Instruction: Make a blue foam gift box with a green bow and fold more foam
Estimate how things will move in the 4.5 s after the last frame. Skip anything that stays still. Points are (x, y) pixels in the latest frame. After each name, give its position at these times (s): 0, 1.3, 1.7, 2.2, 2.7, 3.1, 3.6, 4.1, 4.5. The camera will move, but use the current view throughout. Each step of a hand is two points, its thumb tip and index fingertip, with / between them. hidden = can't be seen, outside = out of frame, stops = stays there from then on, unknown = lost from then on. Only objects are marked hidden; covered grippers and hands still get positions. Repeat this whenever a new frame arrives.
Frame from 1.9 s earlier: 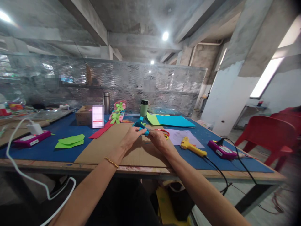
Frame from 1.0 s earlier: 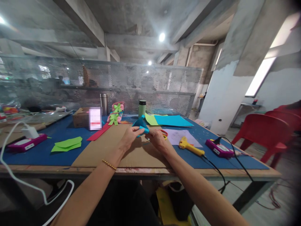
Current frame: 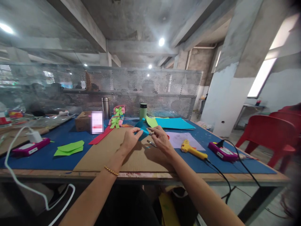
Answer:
blue foam box: (142, 129) (142, 131) (140, 134) (141, 133) (140, 134) (141, 135) (146, 140) stops
yellow hot glue gun: (192, 150) (192, 150) (192, 150) (192, 150) (192, 150) (189, 149) (168, 141) (156, 147) (154, 147)
left hand: (143, 131)/(144, 133) (138, 129)/(139, 126) (139, 134)/(140, 132) (138, 132)/(139, 132) (137, 131)/(135, 133) (138, 131)/(138, 131) (144, 138)/(145, 136) (145, 140)/(146, 138) (145, 141)/(146, 138)
right hand: (152, 134)/(147, 131) (146, 135)/(145, 129) (146, 137)/(142, 131) (148, 136)/(147, 129) (194, 151)/(192, 147) (190, 151)/(193, 151) (179, 143)/(172, 149) (167, 149)/(164, 153) (165, 151)/(163, 151)

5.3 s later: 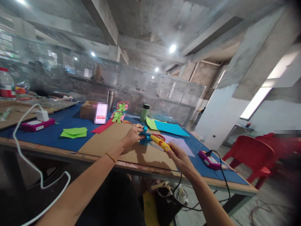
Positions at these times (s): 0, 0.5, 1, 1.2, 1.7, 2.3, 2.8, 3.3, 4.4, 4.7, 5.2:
yellow hot glue gun: (160, 143) (162, 142) (189, 150) (187, 152) (192, 156) stops
right hand: (166, 148)/(162, 148) (169, 148)/(165, 152) (189, 152)/(189, 152) (186, 153)/(187, 152) (152, 141)/(149, 134) (151, 142)/(149, 135) (150, 142)/(148, 136) (151, 140)/(149, 135) (152, 139)/(151, 134) (152, 140)/(151, 134) (151, 141)/(149, 135)

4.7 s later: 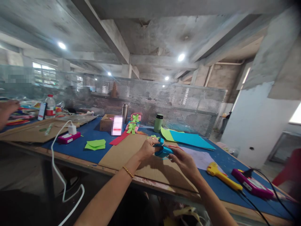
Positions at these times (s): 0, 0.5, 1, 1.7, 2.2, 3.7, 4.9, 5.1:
blue foam box: (163, 150) (161, 149) (161, 149) (169, 141) (159, 142) (162, 152) stops
left hand: (163, 148)/(161, 150) (163, 149)/(162, 151) (161, 148)/(165, 149) (164, 144)/(162, 144) (160, 143)/(157, 139) (164, 155)/(162, 149) (162, 152)/(160, 147) (163, 153)/(161, 148)
right hand: (169, 154)/(167, 148) (167, 156)/(165, 149) (166, 156)/(164, 148) (179, 148)/(178, 149) (175, 138)/(174, 138) (161, 144)/(161, 143) (161, 146)/(158, 145) (161, 147)/(158, 145)

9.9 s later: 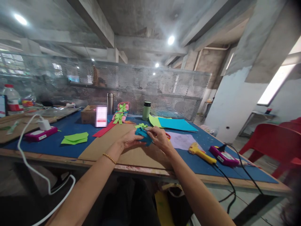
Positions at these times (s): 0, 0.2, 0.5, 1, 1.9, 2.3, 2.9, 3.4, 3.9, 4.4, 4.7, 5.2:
left hand: (145, 139)/(146, 133) (147, 139)/(148, 133) (147, 139)/(148, 133) (147, 139)/(148, 132) (145, 139)/(145, 133) (148, 133)/(146, 131) (146, 131)/(142, 129) (144, 130)/(142, 128) (145, 133)/(143, 129) stops
right hand: (148, 132)/(146, 134) (148, 131)/(146, 134) (148, 131)/(149, 137) (148, 132)/(148, 135) (147, 132)/(146, 135) (148, 132)/(146, 134) (146, 132)/(144, 131) (148, 134)/(145, 130) (149, 132)/(145, 129) (150, 132)/(146, 126) (150, 134)/(145, 127) (148, 135)/(142, 127)

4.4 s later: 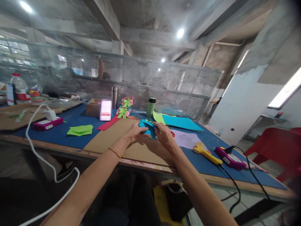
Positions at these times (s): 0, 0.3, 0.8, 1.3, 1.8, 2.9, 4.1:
left hand: (150, 129)/(148, 125) (148, 129)/(147, 124) (148, 129)/(148, 125) (149, 122)/(147, 125) (149, 121)/(148, 120) (149, 125)/(148, 123) (150, 125)/(148, 124)
right hand: (155, 128)/(151, 123) (155, 131)/(150, 123) (153, 131)/(148, 123) (151, 133)/(146, 125) (158, 124)/(153, 123) (157, 125)/(158, 130) (146, 115)/(146, 120)

